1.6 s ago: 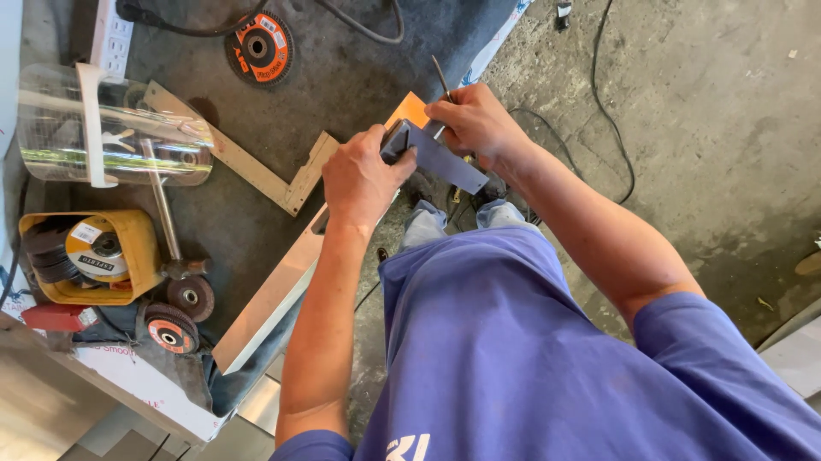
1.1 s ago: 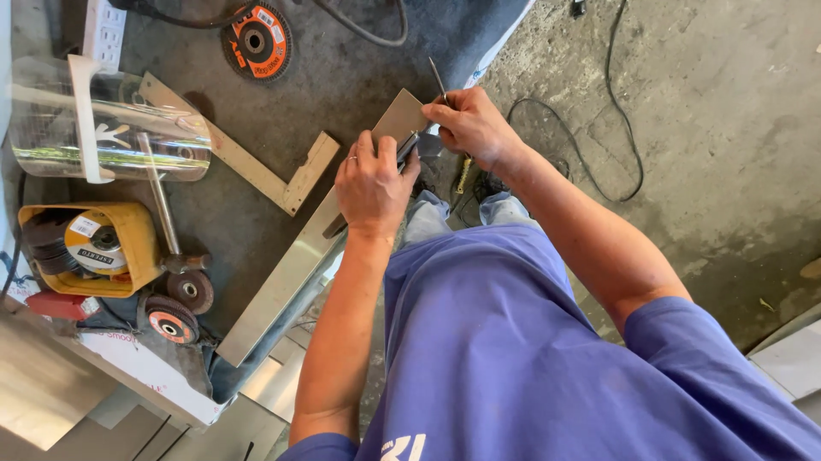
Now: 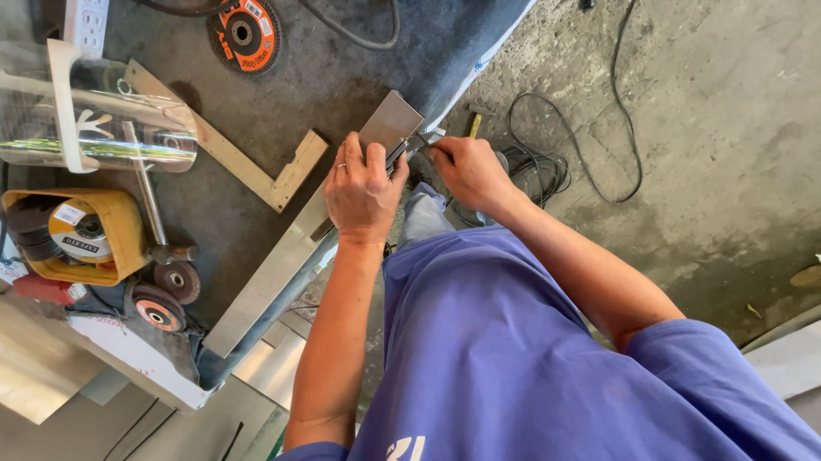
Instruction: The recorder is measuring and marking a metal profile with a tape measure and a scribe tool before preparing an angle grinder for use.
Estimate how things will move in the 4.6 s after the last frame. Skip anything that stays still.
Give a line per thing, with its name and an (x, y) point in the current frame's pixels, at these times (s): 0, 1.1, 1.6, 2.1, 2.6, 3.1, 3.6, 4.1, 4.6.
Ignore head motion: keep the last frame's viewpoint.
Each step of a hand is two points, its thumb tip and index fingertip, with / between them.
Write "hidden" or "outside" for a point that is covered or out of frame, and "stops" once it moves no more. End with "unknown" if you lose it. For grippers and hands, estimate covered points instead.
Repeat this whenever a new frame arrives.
long steel channel profile: (308, 230) (299, 230) (305, 220) (295, 224) (271, 246) stops
metal try square: (410, 146) (407, 148) (381, 210) (357, 210) (289, 212) outside outside (410, 6) (410, 6)
thin metal scribe: (426, 150) (419, 85) (400, 61) (419, 39) (446, 37) (446, 37) (446, 37) hidden hidden
yellow and black tape measure: hidden hidden hidden hidden hidden outside outside outside (399, 283)
left hand: (400, 152)/(374, 155) (398, 159)/(369, 155) (376, 222)/(356, 225) (355, 216)/(334, 227) (293, 230)/(290, 228) (281, 208)/(258, 201) (338, 207)/(305, 193) (359, 217)/(322, 214) (385, 288)/(379, 267)
right hand: (432, 154)/(431, 153) (414, 107)/(424, 107) (388, 89)/(411, 94) (394, 52)/(422, 63) (390, 195)/(377, 142) outside (473, 2)/outside outside (384, 295)/(368, 273)

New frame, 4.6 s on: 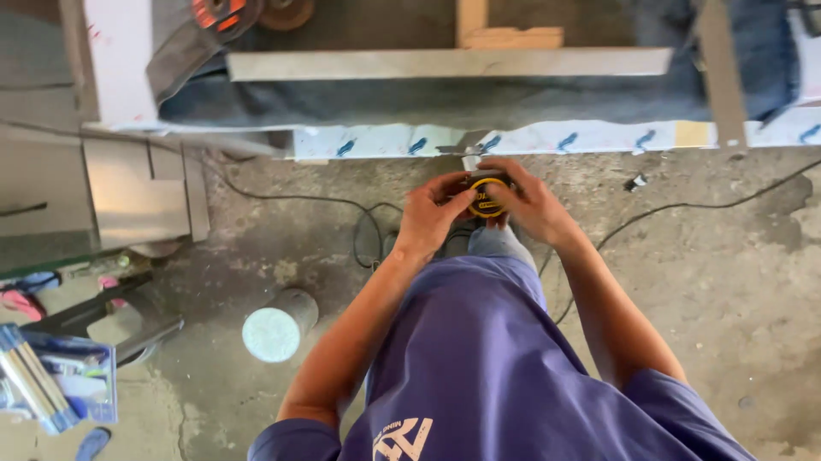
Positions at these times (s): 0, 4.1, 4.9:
yellow and black tape measure: (488, 197) (482, 193) (472, 201)
left hand: (470, 191)/(470, 174) (140, 164)/(142, 165) (136, 159)/(145, 163)
right hand: (494, 187)/(482, 164) (486, 193)/(489, 178) (477, 200)/(477, 182)

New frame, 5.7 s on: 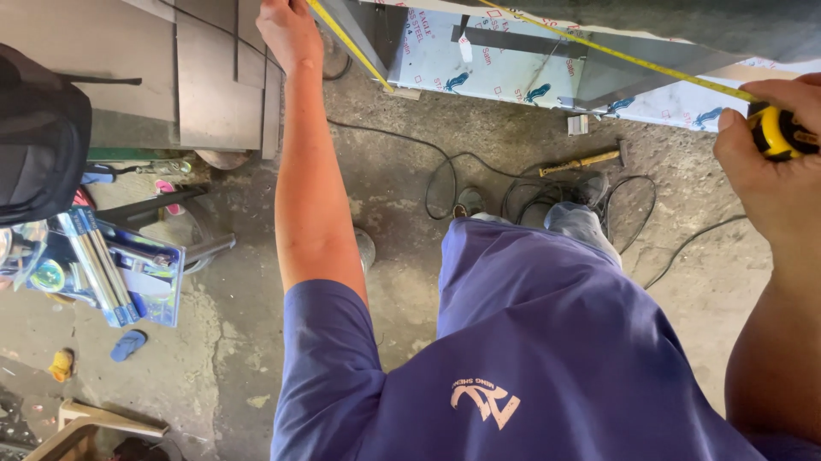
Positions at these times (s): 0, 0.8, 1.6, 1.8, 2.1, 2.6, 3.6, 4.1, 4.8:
long steel channel profile: hidden hidden hidden hidden outside outside outside outside (730, 150)
yellow and black tape measure: (777, 131) (754, 126) (787, 106) outside (696, 125) outside outside outside outside
left hand: outside/(292, 12) outside outside (343, 1)/outside (584, 102)/(603, 89) outside outside outside (807, 121)/(752, 140)
right hand: (739, 140)/(754, 115) (723, 135)/(736, 112) (747, 119)/(762, 95) (790, 104)/(819, 79) (697, 124)/(716, 90) outside outside outside outside

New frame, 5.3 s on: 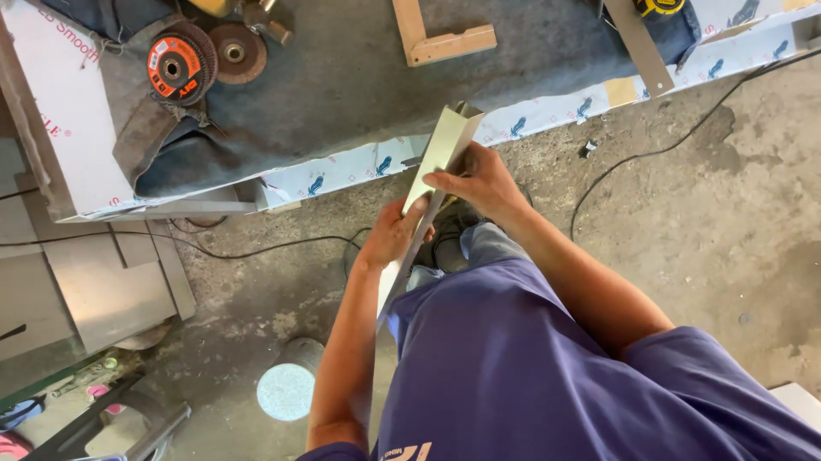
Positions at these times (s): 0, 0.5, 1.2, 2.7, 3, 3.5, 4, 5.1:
long steel channel profile: (400, 262) (431, 211) (517, 162) (296, 165) (273, 159) (187, 293) (104, 133) outside
left hand: (423, 199)/(435, 200) (442, 194)/(447, 195) (535, 173)/(493, 170) (435, 164)/(431, 139) (419, 201)/(393, 184) (250, 321)/(209, 319) (144, 339)/(125, 318) outside
right hand: (434, 175)/(442, 160) (459, 168)/(455, 147) (583, 117)/(568, 119) (450, 177)/(441, 134) (410, 164)/(400, 117) (318, 254)/(293, 218) (195, 202)/(199, 192) outside

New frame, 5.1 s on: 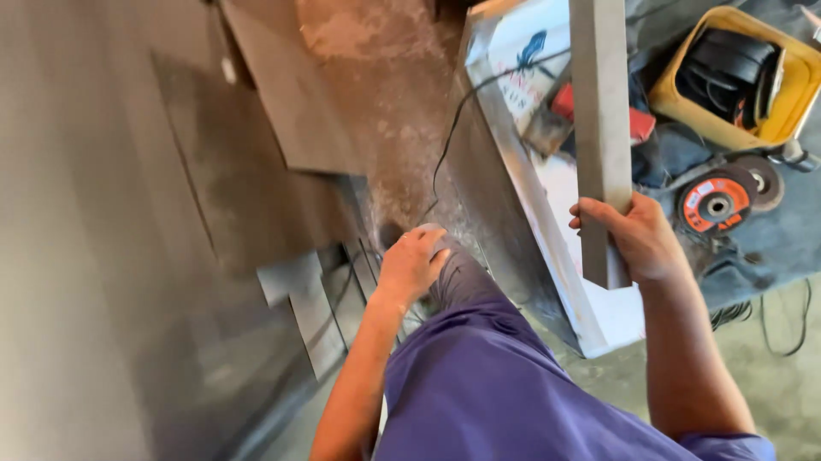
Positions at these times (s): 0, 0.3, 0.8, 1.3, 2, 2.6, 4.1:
long steel channel profile: (600, 102) outside outside outside outside outside outside
left hand: (446, 253)/(443, 232) (420, 144)/(420, 128) outside outside outside outside outside
right hand: (585, 205)/(581, 207) (572, 58)/(557, 73) outside outside outside outside outside

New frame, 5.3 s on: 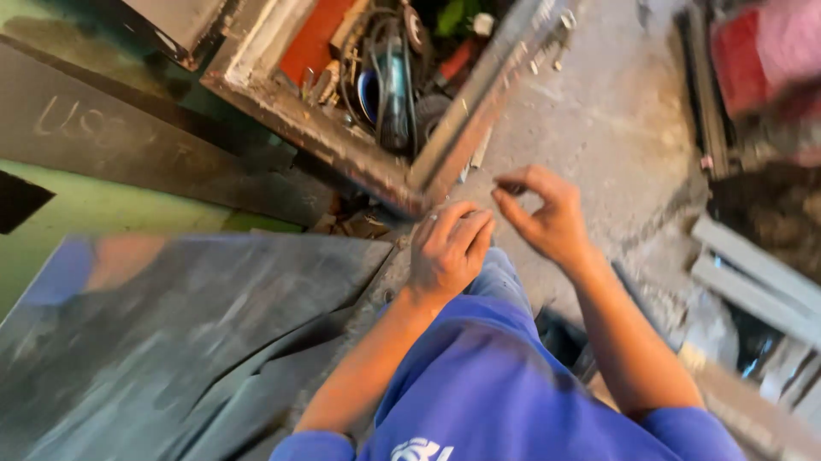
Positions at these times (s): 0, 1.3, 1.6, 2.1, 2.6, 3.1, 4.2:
teal corded angle grinder: (395, 90) (410, 8) (430, 169) outside outside outside outside
left hand: (491, 220)/(489, 212) (439, 134)/(429, 148) (482, 150)/(435, 148) outside outside outside outside
right hand: (499, 194)/(500, 181) outside unknown

